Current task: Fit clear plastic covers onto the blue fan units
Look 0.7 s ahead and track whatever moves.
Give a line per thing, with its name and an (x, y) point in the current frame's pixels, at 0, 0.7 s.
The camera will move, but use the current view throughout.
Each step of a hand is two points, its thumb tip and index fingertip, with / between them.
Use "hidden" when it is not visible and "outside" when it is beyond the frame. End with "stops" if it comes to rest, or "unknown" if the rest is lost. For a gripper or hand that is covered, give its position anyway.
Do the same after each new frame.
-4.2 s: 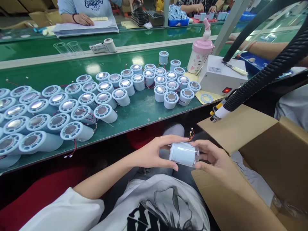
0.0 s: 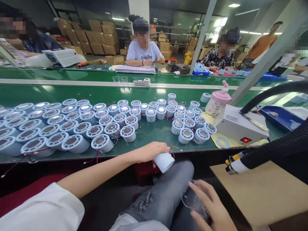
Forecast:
light blue fan unit: (164, 160) (176, 189)
clear plastic cover: (195, 202) (195, 182)
left hand: (172, 149)/(167, 156) (186, 183)/(183, 191)
right hand: (196, 208)/(190, 188) (193, 191)/(185, 172)

